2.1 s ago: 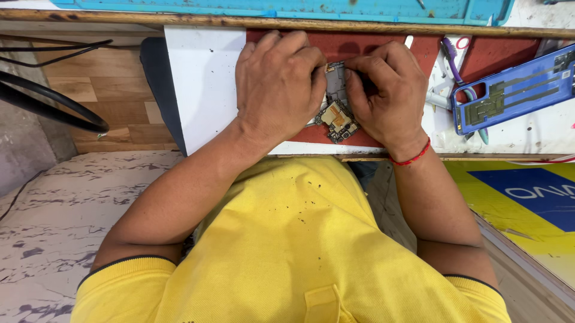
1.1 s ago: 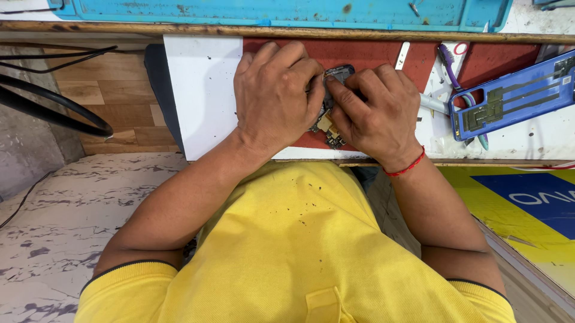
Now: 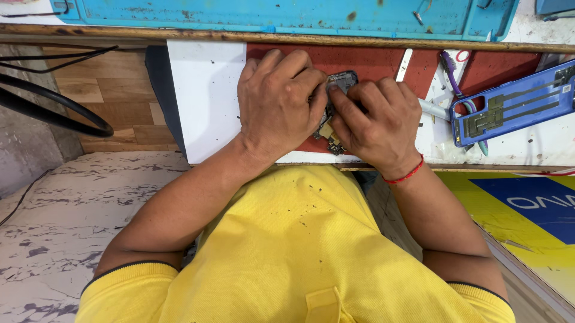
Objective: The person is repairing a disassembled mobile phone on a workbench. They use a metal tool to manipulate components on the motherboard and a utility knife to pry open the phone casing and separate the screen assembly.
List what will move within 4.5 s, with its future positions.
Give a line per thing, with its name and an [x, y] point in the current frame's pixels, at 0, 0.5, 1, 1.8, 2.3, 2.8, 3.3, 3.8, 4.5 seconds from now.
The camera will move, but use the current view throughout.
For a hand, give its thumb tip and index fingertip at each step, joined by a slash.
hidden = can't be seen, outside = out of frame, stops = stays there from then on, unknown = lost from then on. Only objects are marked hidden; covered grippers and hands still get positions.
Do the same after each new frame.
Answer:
opened phone chassis with white battery: [329, 97] [329, 98] [330, 98] [330, 99] [326, 100] [318, 114] [319, 108] [317, 108] [312, 107]
left hand: [324, 82]/[317, 82] [323, 83]/[316, 83] [323, 85]/[315, 84] [322, 86]/[314, 84] [322, 88]/[320, 80] [319, 91]/[319, 74] [318, 106]/[322, 95] [318, 112]/[327, 89] [319, 112]/[326, 85]
right hand: [339, 109]/[330, 90] [342, 109]/[333, 92] [338, 107]/[331, 88] [338, 107]/[331, 88] [337, 101]/[337, 90] [355, 93]/[349, 87] [356, 84]/[353, 79] [352, 81]/[354, 75] [349, 84]/[349, 72]

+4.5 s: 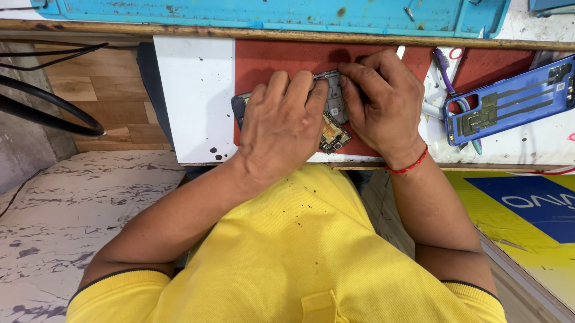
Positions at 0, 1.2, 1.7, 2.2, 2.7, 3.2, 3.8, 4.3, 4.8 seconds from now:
opened phone chassis with white battery: [305, 102] [302, 106] [300, 106] [299, 107] [295, 112] [301, 106] [303, 113] [308, 127] [320, 149]
small phone motherboard: [331, 134] [331, 134] [331, 134] [331, 134] [331, 134] [331, 134] [344, 136] [313, 149] [323, 172]
left hand: [313, 107]/[320, 80] [296, 94]/[294, 82] [301, 90]/[300, 83] [299, 89]/[297, 82] [303, 95]/[298, 82] [297, 124]/[291, 82] [299, 127]/[284, 97] [289, 131]/[298, 122] [308, 159]/[306, 151]
right hand: [344, 78]/[343, 66] [336, 99]/[332, 88] [329, 92]/[328, 82] [359, 81]/[353, 74] [340, 73]/[342, 65] [335, 149]/[354, 115] [344, 142]/[355, 128] [316, 161]/[333, 140] [333, 130]/[342, 80]

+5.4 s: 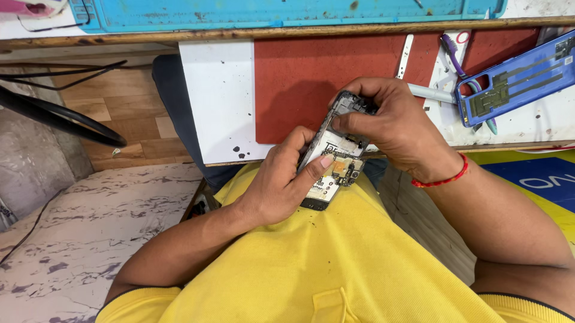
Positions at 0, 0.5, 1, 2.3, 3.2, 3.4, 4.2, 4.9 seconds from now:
opened phone chassis with white battery: [336, 149] [336, 152] [335, 153] [345, 161] [348, 166] [344, 165] [345, 163] [341, 173]
small phone motherboard: [342, 168] [342, 171] [343, 174] [350, 183] [352, 189] [349, 189] [351, 189] [351, 197]
left hand: [330, 158]/[322, 154] [332, 161]/[321, 157] [332, 163]/[321, 160] [340, 168]/[327, 164] [342, 172]/[327, 166] [340, 170]/[328, 163] [341, 173]/[329, 166] [331, 168]/[338, 166]
right hand: [337, 123]/[334, 110] [337, 125]/[338, 118] [338, 125]/[338, 119] [351, 134]/[341, 114] [355, 138]/[354, 104] [354, 140]/[347, 103] [354, 135]/[346, 123] [368, 125]/[348, 113]

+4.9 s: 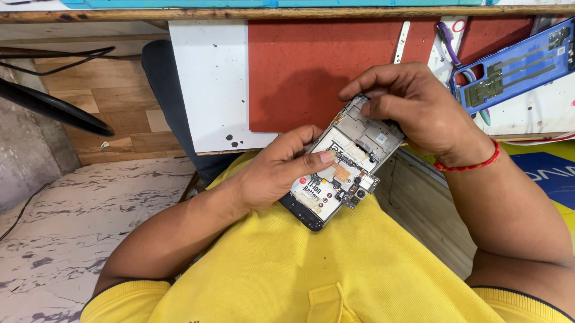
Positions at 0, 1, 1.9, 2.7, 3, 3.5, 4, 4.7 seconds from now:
opened phone chassis with white battery: [340, 160] [348, 140] [350, 142] [350, 143] [350, 141] [311, 154] [336, 100] [310, 95]
small phone motherboard: [350, 181] [351, 162] [354, 163] [355, 163] [357, 162] [303, 170] [344, 127] [313, 115]
left hand: [329, 154]/[336, 153] [339, 159]/[324, 152] [340, 161]/[326, 154] [339, 161]/[325, 152] [343, 158]/[328, 149] [307, 163]/[302, 154] [327, 118]/[319, 105] [308, 119]/[298, 102]
right hand: [367, 111]/[347, 99] [349, 129]/[360, 100] [345, 133]/[357, 110] [346, 130]/[356, 107] [346, 125]/[357, 105] [355, 153]/[353, 118] [376, 109]/[421, 63] [324, 129]/[340, 88]

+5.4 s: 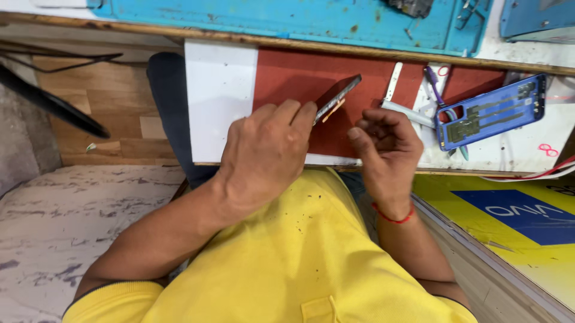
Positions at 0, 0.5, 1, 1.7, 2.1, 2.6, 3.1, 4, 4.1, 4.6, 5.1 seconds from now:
opened phone chassis with white battery: [319, 109] [312, 115] [313, 113] [311, 111] [306, 111] [307, 112] [307, 114] [308, 117] stops
light grey utility knife: [419, 118] [419, 118] [408, 124] [444, 149] [406, 147] [391, 150] [389, 148] [384, 146] [383, 146] [384, 146] [387, 141]
left hand: [293, 125]/[303, 107] [299, 127]/[303, 104] [300, 127]/[307, 101] [297, 125]/[308, 103] [300, 123]/[301, 111] [290, 129]/[307, 120] [289, 129]/[315, 115] stops
right hand: [356, 132]/[368, 119] [413, 115]/[422, 109] [403, 124]/[410, 111] [417, 130]/[437, 129] [403, 153]/[412, 134] [390, 153]/[391, 133] [373, 147]/[382, 133] [365, 140]/[371, 129] [363, 139]/[369, 128] [362, 139]/[371, 129] [366, 131]/[369, 125]

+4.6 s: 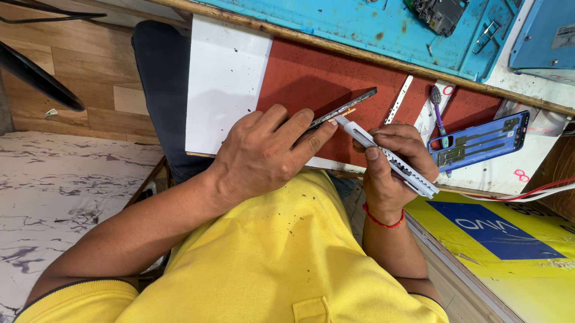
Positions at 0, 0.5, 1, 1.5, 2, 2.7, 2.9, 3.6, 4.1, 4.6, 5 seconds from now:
opened phone chassis with white battery: [323, 118] [323, 120] [324, 119] [326, 117] [310, 128] [327, 112] [328, 104] [366, 109] [341, 111] [336, 114] [341, 122]
small phone motherboard: hidden hidden hidden hidden [296, 137] [318, 127] [307, 114] [299, 113] stops
light grey utility knife: [388, 157] [393, 152] [395, 158] [410, 150] [408, 139] [394, 149] [397, 151] [438, 170] [407, 190] [357, 184] [383, 176]
left hand: [308, 133]/[332, 121] [307, 132]/[333, 121] [307, 134]/[333, 122] [306, 129]/[327, 122] [296, 131]/[311, 111] [322, 108]/[332, 97] [325, 143]/[325, 108] [298, 140]/[291, 142] [346, 202]/[345, 147] [324, 186]/[320, 150] [301, 173]/[311, 158]
right hand: [372, 148]/[381, 139] [379, 141]/[382, 135] [382, 146]/[386, 142] [408, 146]/[415, 137] [395, 143]/[406, 126] [364, 137]/[387, 132] [366, 141]/[391, 138] [411, 154]/[442, 159] [374, 166]/[408, 172] [349, 208]/[361, 179] [372, 174]/[392, 167]

